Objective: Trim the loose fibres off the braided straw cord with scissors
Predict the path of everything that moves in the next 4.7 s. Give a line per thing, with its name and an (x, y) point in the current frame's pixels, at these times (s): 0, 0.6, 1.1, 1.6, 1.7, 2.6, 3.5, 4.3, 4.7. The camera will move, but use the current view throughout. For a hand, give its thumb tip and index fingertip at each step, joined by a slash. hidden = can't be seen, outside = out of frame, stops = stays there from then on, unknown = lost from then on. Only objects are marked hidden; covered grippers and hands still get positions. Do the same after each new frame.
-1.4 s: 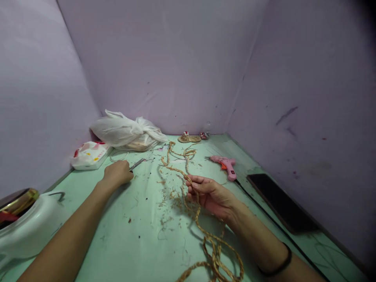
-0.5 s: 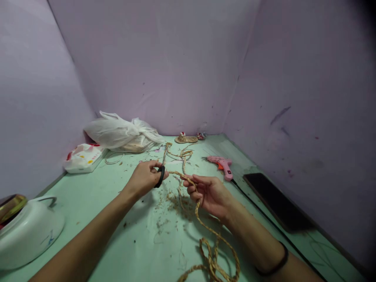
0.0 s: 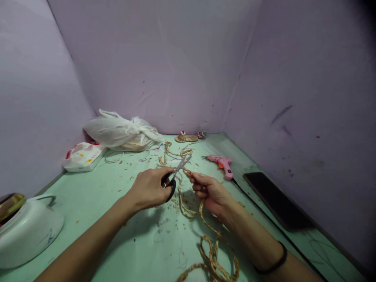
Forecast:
black-handled scissors: (176, 172) (180, 181) (180, 180) (172, 170) (175, 175) (177, 180) (176, 177) (165, 173) (162, 168)
braided straw cord: (196, 190) (198, 191) (198, 191) (194, 189) (194, 188) (197, 190) (196, 189) (188, 192) (182, 197)
left hand: (171, 185)/(177, 174) (170, 194)/(179, 178) (169, 193)/(179, 191) (177, 184)/(178, 172) (173, 188)/(179, 174) (165, 194)/(177, 187) (163, 190)/(175, 178) (170, 182)/(170, 175) (174, 175)/(166, 167)
right hand: (192, 175)/(189, 175) (190, 179)/(189, 181) (191, 178)/(190, 176) (190, 181)/(187, 177) (189, 178)/(188, 176) (189, 179)/(194, 184) (191, 179)/(189, 176) (189, 192)/(183, 186) (181, 196)/(177, 193)

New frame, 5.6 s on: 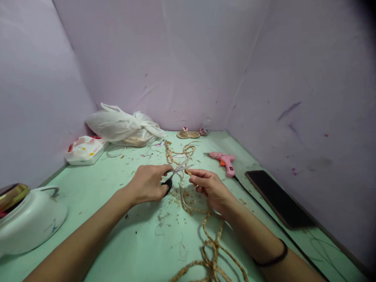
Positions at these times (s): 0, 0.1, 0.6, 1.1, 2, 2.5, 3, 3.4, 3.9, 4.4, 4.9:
black-handled scissors: (175, 172) (175, 174) (177, 175) (178, 176) (177, 174) (177, 177) (176, 176) (169, 164) (177, 174) (177, 175) (170, 165)
left hand: (164, 184)/(173, 174) (163, 185)/(173, 172) (165, 187)/(175, 174) (164, 188)/(175, 176) (164, 187)/(175, 174) (161, 189)/(173, 180) (164, 184)/(174, 183) (169, 176)/(172, 167) (163, 185)/(176, 171) (161, 185)/(175, 174) (162, 177)/(171, 170)
right hand: (189, 178)/(186, 172) (191, 177)/(187, 172) (191, 177)/(189, 174) (191, 178)/(188, 175) (190, 179)/(188, 176) (190, 180)/(187, 177) (190, 179)/(188, 175) (192, 186)/(186, 177) (191, 174)/(188, 173) stops

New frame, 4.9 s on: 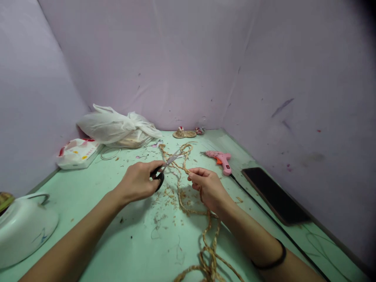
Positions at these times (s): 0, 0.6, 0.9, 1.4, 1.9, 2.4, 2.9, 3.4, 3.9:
black-handled scissors: (165, 166) (169, 171) (171, 175) (173, 176) (173, 179) (163, 165) (167, 171) (168, 175) (170, 176)
left hand: (157, 179)/(167, 171) (156, 184)/(169, 170) (158, 186)/(170, 174) (160, 189)/(173, 175) (158, 190)/(168, 183) (155, 178)/(163, 171) (155, 182)/(167, 168) (155, 184)/(167, 175) (155, 188)/(169, 180)
right hand: (188, 175)/(187, 173) (188, 174)/(187, 170) (188, 174)/(186, 171) (187, 175)/(184, 171) (184, 179)/(181, 177) (186, 177)/(185, 174) (184, 176)/(185, 177) (194, 173)/(191, 175) (189, 176)/(187, 177)

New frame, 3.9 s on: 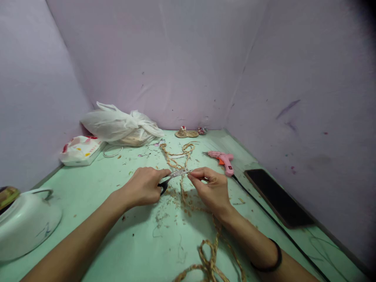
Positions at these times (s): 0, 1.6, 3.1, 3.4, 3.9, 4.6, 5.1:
black-handled scissors: (172, 175) (161, 160) (160, 159) (161, 163) (156, 158) (176, 175) (175, 175)
braided straw cord: (189, 175) (185, 177) (181, 182) (178, 190) (184, 177) (189, 175) (189, 174)
left hand: (157, 186)/(171, 179) (166, 174)/(167, 165) (173, 167)/(165, 159) (172, 166)/(164, 159) (165, 168)/(162, 161) (166, 187)/(177, 168) (165, 185)/(179, 172)
right hand: (192, 175)/(189, 177) (187, 176)/(190, 178) (178, 186)/(180, 189) (176, 193)/(181, 198) (183, 180)/(184, 179) (188, 177)/(185, 170) (187, 177)/(187, 175)

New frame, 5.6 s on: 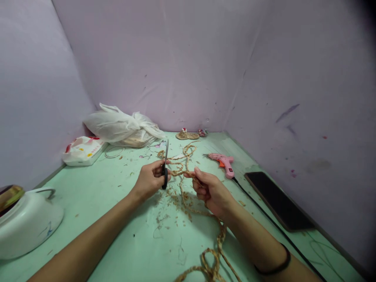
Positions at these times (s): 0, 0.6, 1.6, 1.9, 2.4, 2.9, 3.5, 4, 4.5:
black-handled scissors: (165, 164) (167, 165) (174, 176) (173, 177) (176, 175) (168, 164) (162, 162) (172, 167) (178, 176)
braided straw cord: (191, 175) (187, 178) (193, 173) (193, 173) (194, 172) (185, 179) (177, 187) (188, 176) (192, 175)
left hand: (172, 176)/(170, 163) (166, 177)/(170, 165) (162, 185)/(173, 173) (161, 185)/(173, 175) (163, 186)/(174, 171) (175, 175)/(174, 170) (173, 174)/(166, 162) (173, 181)/(174, 173) (165, 187)/(177, 173)
right hand: (192, 172)/(186, 176) (189, 180)/(186, 173) (193, 176)/(194, 161) (194, 177)/(194, 161) (198, 177)/(198, 157) (190, 183)/(192, 164) (177, 188)/(174, 190) (187, 177)/(185, 176) (191, 175)/(188, 174)

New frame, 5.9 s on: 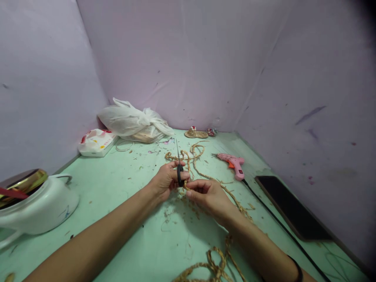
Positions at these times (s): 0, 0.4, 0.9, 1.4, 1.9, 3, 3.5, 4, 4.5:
black-handled scissors: (179, 164) (172, 160) (171, 158) (172, 160) (169, 156) (152, 167) stops
braided straw cord: (187, 188) (189, 181) (189, 180) (190, 182) (186, 183) (207, 175) (215, 165) (206, 189) (193, 179)
left hand: (189, 173)/(183, 163) (184, 168)/(174, 159) (185, 168)/(174, 159) (184, 166)/(173, 158) (185, 166)/(172, 158) (153, 165)/(153, 160) (175, 146)/(175, 145) (144, 104)/(147, 107) (172, 114)/(170, 112)
right hand: (185, 193)/(185, 190) (188, 186)/(186, 184) (189, 184)/(186, 183) (188, 188)/(190, 192) (188, 184)/(185, 181) (205, 175)/(204, 170) (220, 171)/(219, 168) (229, 209)/(235, 209) (190, 181)/(189, 177)

